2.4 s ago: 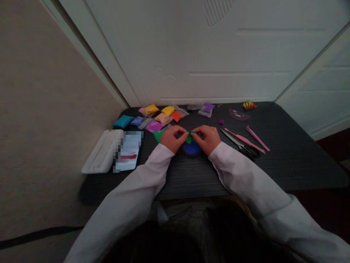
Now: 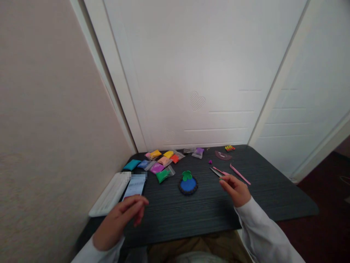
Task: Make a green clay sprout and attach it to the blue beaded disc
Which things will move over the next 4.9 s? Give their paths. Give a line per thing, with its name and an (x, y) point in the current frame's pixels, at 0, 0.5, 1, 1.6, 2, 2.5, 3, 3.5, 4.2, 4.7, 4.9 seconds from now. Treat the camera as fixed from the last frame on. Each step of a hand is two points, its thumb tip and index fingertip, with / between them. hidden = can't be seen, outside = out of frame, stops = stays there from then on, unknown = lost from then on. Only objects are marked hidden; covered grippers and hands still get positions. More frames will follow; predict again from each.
small green clay ball: hidden (199, 193) (200, 193) (204, 187) hidden hidden hidden hidden hidden hidden hidden
left hand: (145, 201)/(150, 205) (199, 193)/(198, 193) (199, 194)/(198, 194) (181, 182)/(179, 176) (187, 183)/(186, 173) (187, 177)/(186, 173) (188, 176)/(186, 174) (188, 177)/(186, 174) (187, 176)/(187, 173) stops
right hand: (220, 182)/(219, 182) (202, 196)/(197, 191) (202, 196)/(200, 194) (204, 188)/(202, 185) (202, 178)/(200, 175) (194, 178)/(193, 175) (192, 181)/(191, 179) (193, 180)/(191, 179) (193, 180)/(191, 179) (194, 179)/(191, 177) (195, 176)/(193, 173)

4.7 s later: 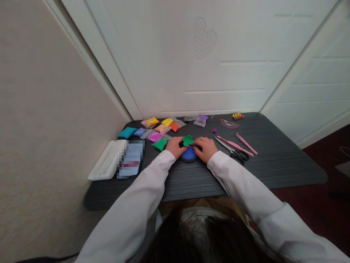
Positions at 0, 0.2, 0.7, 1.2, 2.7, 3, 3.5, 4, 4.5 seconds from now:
right hand: (195, 148)/(192, 145) (197, 144)/(194, 142) (193, 144)/(192, 143) (191, 144)/(191, 144) (193, 144)/(193, 145) (199, 140)/(199, 141) (196, 145)/(196, 146) (199, 144)/(200, 145) (197, 143)/(198, 143)

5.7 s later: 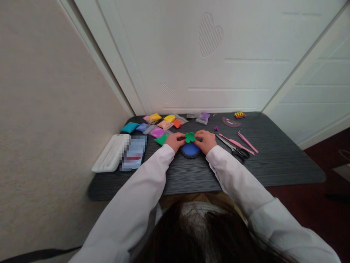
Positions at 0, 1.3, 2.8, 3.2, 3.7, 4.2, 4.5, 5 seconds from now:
left hand: (189, 140)/(188, 137) (188, 139)/(188, 136) (187, 140)/(188, 139) (188, 141)/(188, 139) (185, 140)/(186, 137) (178, 135)/(180, 133) stops
right hand: (192, 140)/(192, 139) (193, 139)/(192, 138) (192, 140)/(192, 139) (192, 140)/(191, 140) (213, 128)/(210, 127) (207, 145)/(205, 143) (211, 154)/(214, 157) (217, 166)/(212, 157)

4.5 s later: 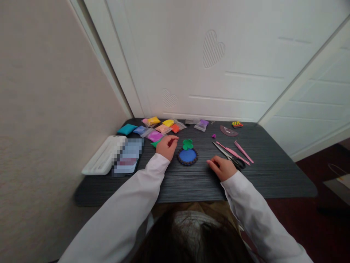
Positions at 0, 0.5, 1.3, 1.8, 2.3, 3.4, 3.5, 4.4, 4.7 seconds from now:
right hand: (208, 162)/(211, 166) (213, 175)/(209, 165) (234, 135)/(238, 127) (198, 165)/(202, 148) (198, 172)/(202, 154) (200, 172)/(204, 154) (197, 169)/(203, 151) (198, 172)/(203, 155) (203, 165)/(209, 150)

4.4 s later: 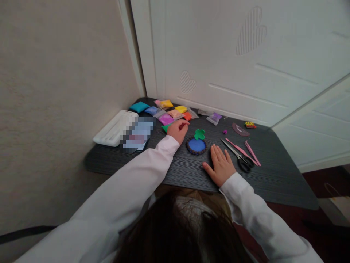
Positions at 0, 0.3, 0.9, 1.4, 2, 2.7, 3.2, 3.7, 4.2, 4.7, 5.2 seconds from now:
right hand: (205, 163)/(212, 147) (210, 157)/(219, 144) (207, 163)/(214, 147) (206, 164)/(214, 147) unknown

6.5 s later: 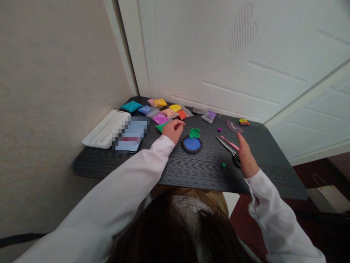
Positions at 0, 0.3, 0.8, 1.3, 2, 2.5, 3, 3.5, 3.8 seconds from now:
right hand: (237, 150)/(236, 136) (219, 155)/(222, 140) (215, 159)/(217, 144) (203, 159)/(205, 144) (204, 154)/(209, 139) (204, 157)/(209, 141) unknown

